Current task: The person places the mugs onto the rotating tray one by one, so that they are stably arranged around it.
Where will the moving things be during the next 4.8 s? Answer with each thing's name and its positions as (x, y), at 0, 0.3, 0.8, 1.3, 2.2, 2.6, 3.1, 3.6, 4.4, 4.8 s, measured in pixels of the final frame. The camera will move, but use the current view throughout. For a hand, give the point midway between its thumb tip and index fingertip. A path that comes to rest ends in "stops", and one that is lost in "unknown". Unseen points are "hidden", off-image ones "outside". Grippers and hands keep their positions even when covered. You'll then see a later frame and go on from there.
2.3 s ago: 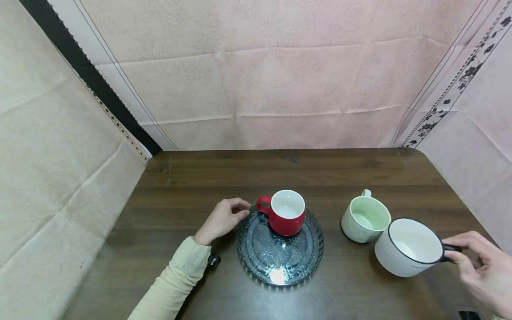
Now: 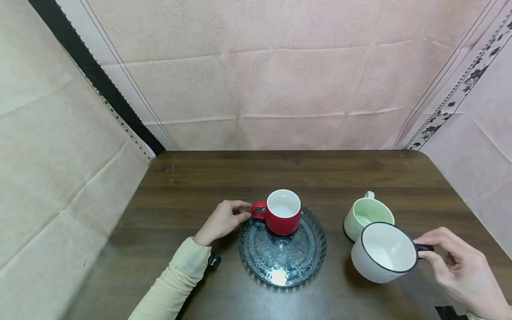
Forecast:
white mug with black rim and handle: (384, 252) (381, 252) (376, 251) (369, 250) (352, 245) (342, 244) (331, 238) (319, 234) (312, 233) (309, 235)
right hand: (413, 249) (409, 247) (403, 246) (394, 243) (376, 236) (364, 234) (352, 230) (339, 227) (332, 231) (329, 231)

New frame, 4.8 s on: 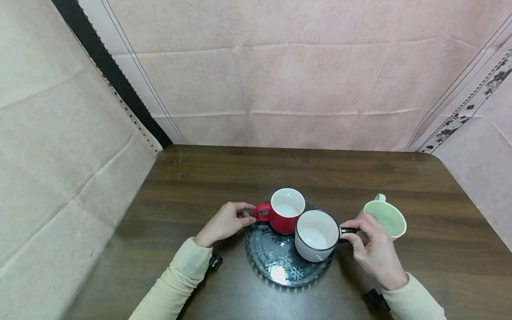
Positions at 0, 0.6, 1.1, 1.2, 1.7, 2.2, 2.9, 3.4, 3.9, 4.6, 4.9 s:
right hand: (339, 233) (336, 230) (335, 228) (335, 228) (334, 226) (338, 223) (401, 199) (398, 189) (383, 190) (377, 194) (379, 195)

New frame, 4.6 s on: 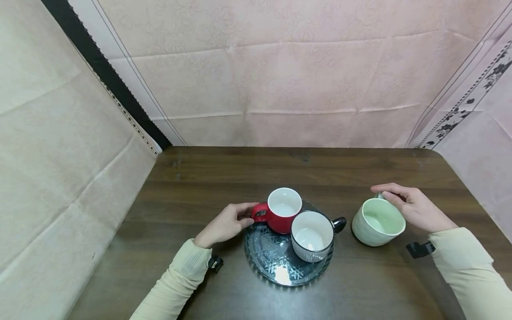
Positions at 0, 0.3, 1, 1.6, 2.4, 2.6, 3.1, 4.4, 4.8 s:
right hand: (375, 192) (377, 193) (386, 201) (393, 206) (397, 212) (397, 213) (398, 215) stops

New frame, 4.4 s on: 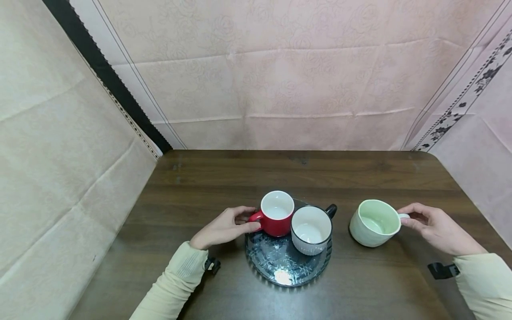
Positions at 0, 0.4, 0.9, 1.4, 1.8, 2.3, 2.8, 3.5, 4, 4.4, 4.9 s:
white mug with black rim and handle: (311, 230) (311, 229) (311, 227) (310, 225) (310, 224) (309, 222) (309, 221) (308, 220) stops
red mug with white inside: (277, 213) (276, 214) (275, 214) (273, 216) (272, 217) (271, 218) (271, 218) (270, 219) (268, 222) stops

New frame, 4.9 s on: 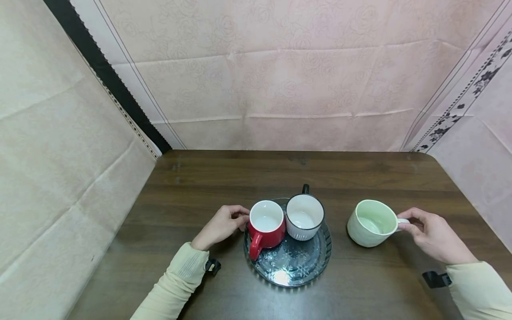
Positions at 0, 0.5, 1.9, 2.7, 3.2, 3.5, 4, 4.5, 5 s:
light green mug: (372, 223) (370, 224) (367, 231) (365, 235) (363, 236) (361, 237) (357, 237) (354, 238) (353, 239)
right hand: (394, 223) (392, 223) (389, 227) (387, 229) (385, 231) (383, 231) (379, 231) stops

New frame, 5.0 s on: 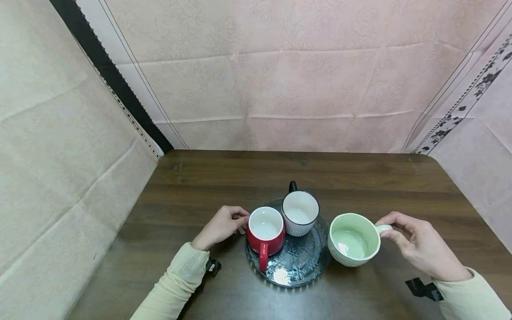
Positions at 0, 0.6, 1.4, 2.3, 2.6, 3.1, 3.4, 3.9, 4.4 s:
light green mug: (354, 239) (350, 240) (345, 241) (340, 241) (337, 241) (329, 242) (325, 242) (319, 245) (315, 247)
right hand: (376, 232) (373, 233) (366, 233) (360, 232) (357, 232) (350, 233) (345, 233) (339, 235) (334, 237)

